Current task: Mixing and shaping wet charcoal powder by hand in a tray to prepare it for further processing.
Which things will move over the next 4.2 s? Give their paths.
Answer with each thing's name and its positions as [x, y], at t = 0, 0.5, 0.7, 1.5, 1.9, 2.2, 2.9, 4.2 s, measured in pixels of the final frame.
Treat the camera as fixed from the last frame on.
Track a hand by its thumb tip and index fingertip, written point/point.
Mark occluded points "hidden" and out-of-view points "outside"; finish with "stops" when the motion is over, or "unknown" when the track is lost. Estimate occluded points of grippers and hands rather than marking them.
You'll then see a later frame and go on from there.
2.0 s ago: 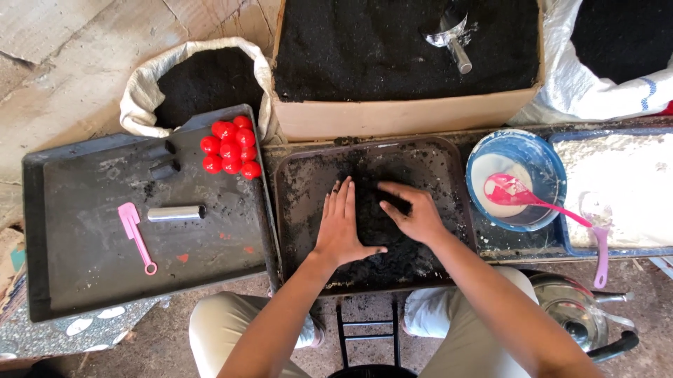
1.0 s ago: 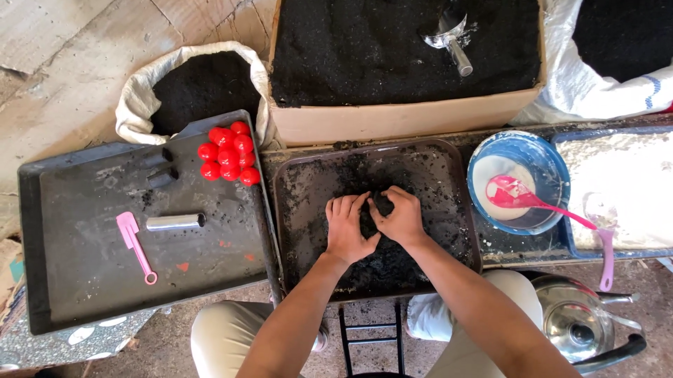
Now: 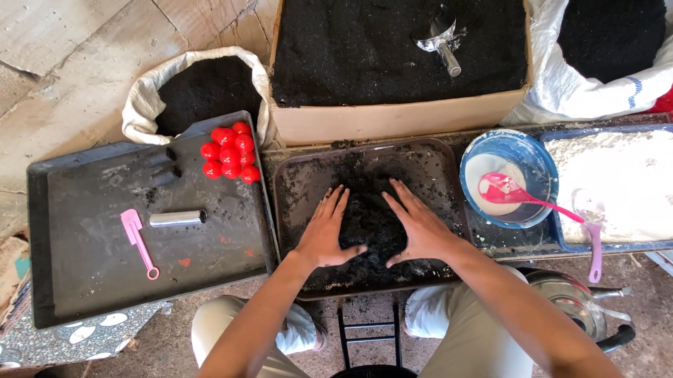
left hand: [367, 250]/[349, 189] [369, 214]/[351, 179] [362, 214]/[352, 179] [348, 208]/[352, 185] [347, 208]/[350, 187] [364, 199]/[353, 181] [358, 267]/[358, 191] [345, 243]/[348, 192]
right hand: [383, 267]/[383, 193] [378, 254]/[363, 188] [378, 247]/[361, 188] [380, 214]/[372, 194] [381, 203]/[384, 190] [371, 201]/[378, 187] [389, 261]/[370, 186] [388, 216]/[390, 176]

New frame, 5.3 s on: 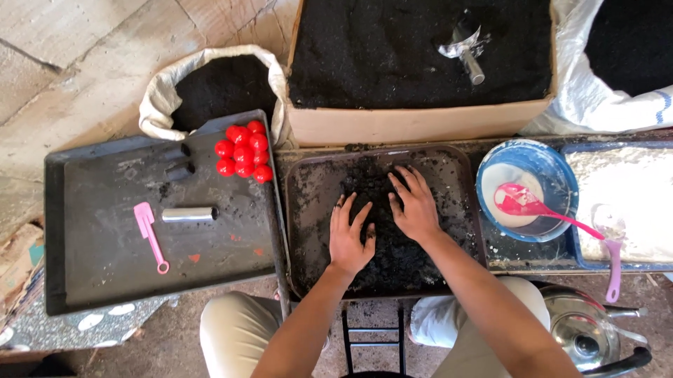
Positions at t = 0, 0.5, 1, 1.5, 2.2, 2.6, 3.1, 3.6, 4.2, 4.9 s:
left hand: [370, 223]/[371, 201] [384, 262]/[377, 215] [383, 252]/[374, 225] [380, 215]/[356, 189] [373, 213]/[358, 189] [383, 210]/[354, 168] [376, 207]/[360, 176] [369, 207]/[365, 179] [385, 231]/[365, 180] [377, 193]/[367, 200]
right hand: [393, 192]/[388, 174] [388, 255]/[382, 201] [383, 256]/[391, 222] [390, 237]/[395, 233] [390, 212]/[401, 188] [380, 200]/[389, 169] [381, 210]/[382, 173] [392, 206]/[381, 181] [387, 267]/[383, 195] [381, 238]/[377, 197]

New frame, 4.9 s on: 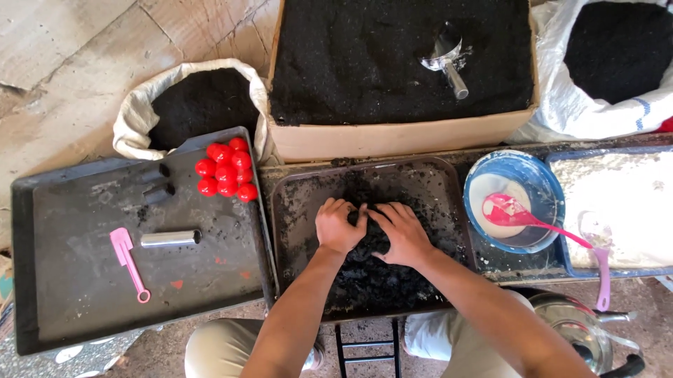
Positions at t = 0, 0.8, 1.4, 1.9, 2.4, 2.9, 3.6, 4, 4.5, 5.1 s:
left hand: [366, 209]/[356, 216] [362, 202]/[350, 201] [373, 219]/[371, 214] [366, 230]/[366, 218] [371, 275]/[342, 200] [357, 242]/[351, 202] [318, 304]/[304, 292] [305, 315]/[297, 307] [333, 282]/[318, 275] [361, 285]/[335, 214]
right hand: [372, 254]/[367, 212] [377, 227]/[383, 216] [378, 237]/[376, 214] [378, 241]/[375, 213] [399, 286]/[386, 210] [383, 250]/[373, 197] [384, 247]/[381, 204] [382, 245]/[380, 203] [382, 243]/[381, 203] [395, 278]/[379, 211]

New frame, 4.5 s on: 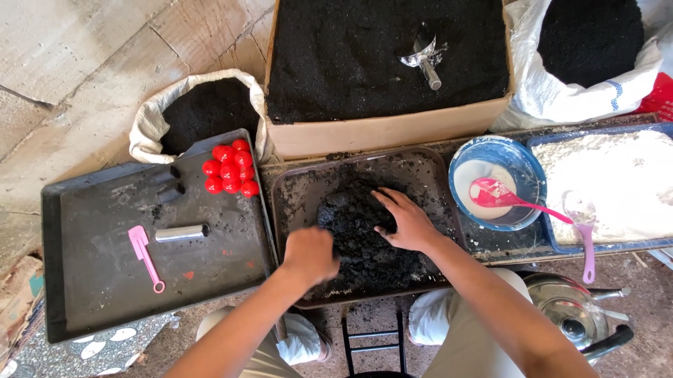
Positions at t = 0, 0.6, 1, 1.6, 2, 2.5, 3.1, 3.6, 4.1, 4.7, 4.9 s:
wet black charcoal mixture: [362, 229] [360, 226] [358, 225] [354, 217] [357, 218] [357, 216] [358, 209] [368, 199] [367, 197] [355, 207] [350, 222]
left hand: [331, 266]/[317, 261] [355, 265]/[329, 202] [372, 255]/[334, 194] [354, 217]/[337, 195] [347, 219]/[340, 208] [354, 228]/[331, 192] [353, 213]/[328, 184] [368, 204]/[353, 179] [370, 196]/[353, 176] [347, 211]/[348, 189] [338, 212]/[337, 195]
right hand: [375, 228]/[372, 191] [389, 261]/[371, 199] [380, 248]/[351, 196] [368, 230]/[359, 192] [372, 226]/[364, 205] [370, 233]/[368, 206] [377, 202]/[380, 177] [378, 198]/[378, 178] [376, 194]/[377, 175] [351, 216]/[354, 189] [340, 243]/[343, 222]

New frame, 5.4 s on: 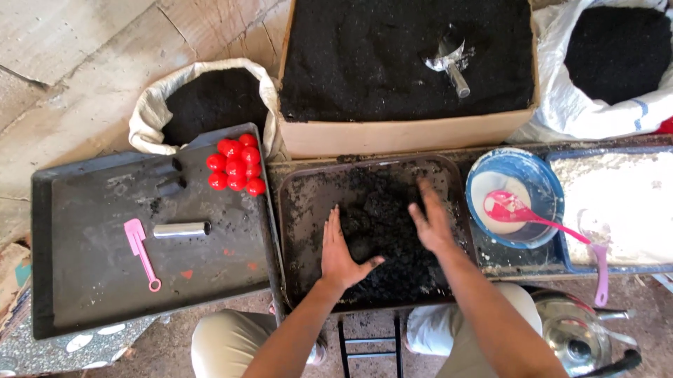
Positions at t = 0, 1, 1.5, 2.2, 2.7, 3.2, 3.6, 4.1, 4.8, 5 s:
wet black charcoal mixture: [379, 233] [372, 231] [383, 215] [378, 223] [369, 224] [365, 222] [362, 218] [365, 221] [369, 216] [375, 224]
left hand: [385, 259]/[336, 208] [388, 261]/[339, 208] [396, 235]/[360, 192] [365, 210]/[363, 195] [371, 218]/[355, 194] [358, 213]/[357, 203] [366, 212]/[354, 195] [364, 212]/[356, 198] [354, 206]/[355, 198] [363, 212]/[360, 197]
right hand: [411, 207]/[418, 184] [377, 217]/[382, 195] [388, 207]/[398, 188] [380, 237]/[371, 228] [363, 265]/[366, 196] [367, 246]/[364, 198] [372, 235]/[364, 203] [372, 229]/[373, 211] [367, 235]/[375, 198] [376, 241]/[378, 202]

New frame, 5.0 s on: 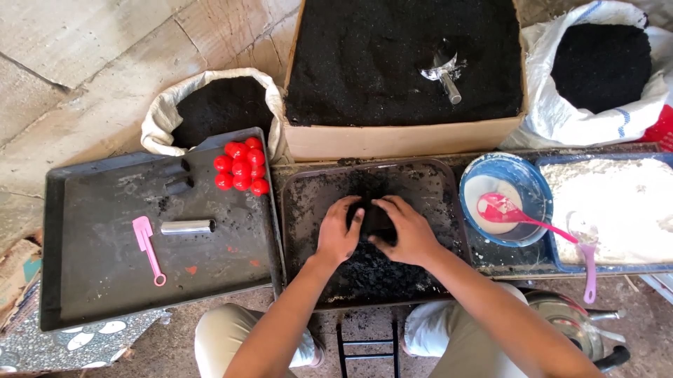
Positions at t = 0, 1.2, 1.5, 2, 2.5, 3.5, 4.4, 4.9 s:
wet black charcoal mixture: [372, 222] [374, 223] [377, 224] [384, 215] [389, 214] [364, 217] [362, 213] [375, 216]
left hand: [360, 209]/[358, 196] [376, 231]/[370, 205] [379, 234]/[371, 205] [379, 220]/[371, 195] [374, 223]/[367, 195] [352, 214]/[358, 199] [347, 214]/[354, 199] [358, 205]/[356, 204]
right hand: [373, 238]/[375, 201] [379, 231]/[375, 205] [377, 234]/[375, 207] [387, 225]/[384, 197] [385, 225]/[385, 184] [371, 220]/[362, 209] [367, 224]/[369, 216] [375, 215]/[376, 197]

